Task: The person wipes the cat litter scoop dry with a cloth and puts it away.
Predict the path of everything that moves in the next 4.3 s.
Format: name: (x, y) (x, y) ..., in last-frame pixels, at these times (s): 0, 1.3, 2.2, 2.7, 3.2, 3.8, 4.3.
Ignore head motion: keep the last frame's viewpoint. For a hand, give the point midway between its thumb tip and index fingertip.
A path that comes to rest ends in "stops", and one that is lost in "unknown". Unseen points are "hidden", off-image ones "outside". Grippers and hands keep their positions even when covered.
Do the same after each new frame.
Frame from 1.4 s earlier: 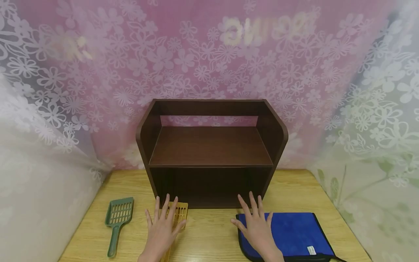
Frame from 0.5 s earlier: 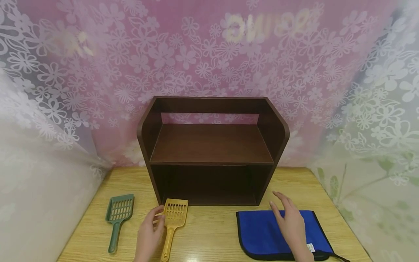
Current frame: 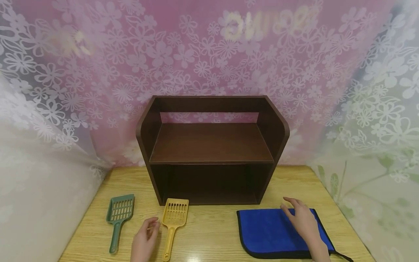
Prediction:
yellow litter scoop: (174, 220) (174, 220) (174, 221) (174, 221) (176, 220) (181, 217) (185, 214)
blue cloth with black trim: (283, 233) (283, 233) (267, 228) (262, 227) (262, 230) (260, 227) (254, 230)
left hand: (164, 220) (174, 232) (178, 235) (178, 235) (175, 230) (181, 227) (185, 226)
right hand: (285, 201) (278, 214) (277, 210) (274, 210) (275, 210) (271, 210) (269, 206)

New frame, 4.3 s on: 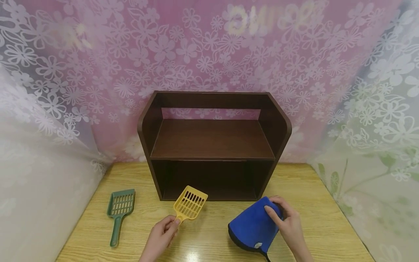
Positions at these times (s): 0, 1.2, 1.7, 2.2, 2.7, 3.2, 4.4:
yellow litter scoop: (187, 210) (203, 205) (210, 212) (213, 213) (217, 214) (218, 218) (212, 208)
blue cloth with black trim: (255, 226) (254, 227) (252, 227) (247, 223) (236, 223) (240, 229) (232, 222)
left hand: (186, 221) (203, 217) (205, 219) (208, 220) (216, 220) (217, 223) (209, 214)
right hand: (270, 203) (255, 199) (244, 200) (234, 201) (223, 207) (227, 201) (218, 207)

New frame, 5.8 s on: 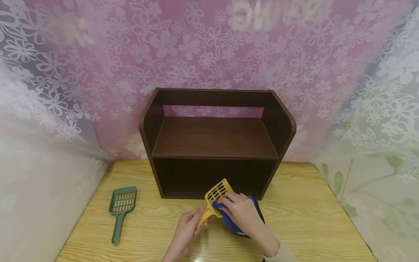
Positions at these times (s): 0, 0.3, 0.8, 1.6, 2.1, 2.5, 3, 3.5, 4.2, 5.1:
yellow litter scoop: (213, 202) (213, 206) (214, 201) (211, 204) (208, 199) (207, 195) (212, 200) (210, 196) (210, 193) (218, 206)
blue cloth with black trim: (234, 221) (244, 219) (236, 221) (245, 217) (231, 222) (224, 225) (233, 215) (229, 221) (226, 228) (248, 217)
right hand: (224, 204) (232, 196) (224, 202) (236, 194) (230, 197) (225, 206) (240, 192) (233, 199) (228, 206) (253, 190)

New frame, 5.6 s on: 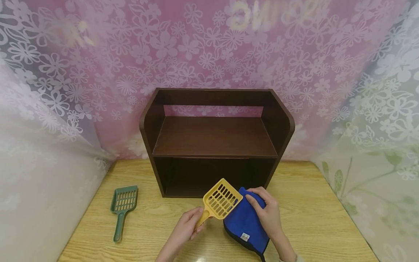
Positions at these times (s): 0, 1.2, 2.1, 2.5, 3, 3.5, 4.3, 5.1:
yellow litter scoop: (217, 205) (222, 215) (226, 225) (229, 224) (221, 217) (217, 220) (218, 220) (221, 220)
blue cloth with black trim: (246, 221) (248, 226) (244, 232) (230, 234) (244, 222) (246, 219) (248, 220) (249, 222)
left hand: (211, 212) (213, 219) (215, 225) (217, 224) (210, 219) (210, 218) (211, 218) (214, 216)
right hand: (251, 193) (246, 195) (244, 198) (235, 202) (247, 192) (242, 193) (244, 195) (242, 197)

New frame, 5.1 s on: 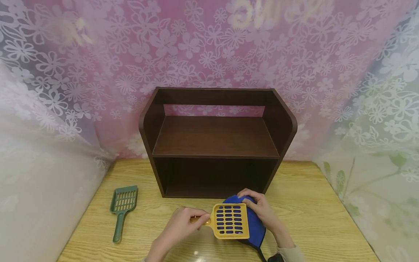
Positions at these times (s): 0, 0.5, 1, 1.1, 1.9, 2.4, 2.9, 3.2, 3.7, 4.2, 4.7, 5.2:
yellow litter scoop: (222, 221) (217, 207) (217, 209) (216, 207) (209, 189) (202, 189) (193, 176) (187, 166) (177, 148) (177, 131) (179, 130) (185, 130)
blue cloth with black trim: (250, 223) (238, 228) (245, 219) (243, 220) (231, 223) (240, 222) (240, 223) (239, 224) stops
left hand: (215, 218) (208, 211) (209, 211) (209, 210) (202, 197) (194, 198) (185, 188) (181, 178) (175, 160) (179, 140) (184, 137) (185, 136)
right hand: (243, 198) (243, 196) (249, 190) (249, 189) (244, 195) (248, 194) (247, 195) (247, 196) (246, 196) (245, 197) stops

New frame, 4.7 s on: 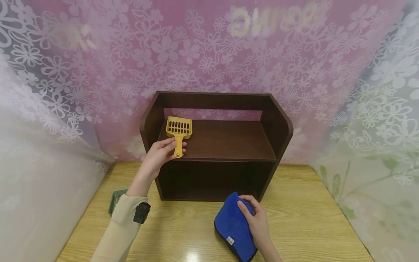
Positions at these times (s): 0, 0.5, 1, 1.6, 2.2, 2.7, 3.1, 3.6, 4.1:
green litter scoop: (115, 203) (115, 203) (115, 203) (115, 203) (115, 203) (115, 203) (115, 203) (115, 203) (127, 202)
left hand: (184, 140) (184, 139) (185, 138) (174, 140) (146, 171) (123, 199) (111, 211) (113, 219) (121, 220)

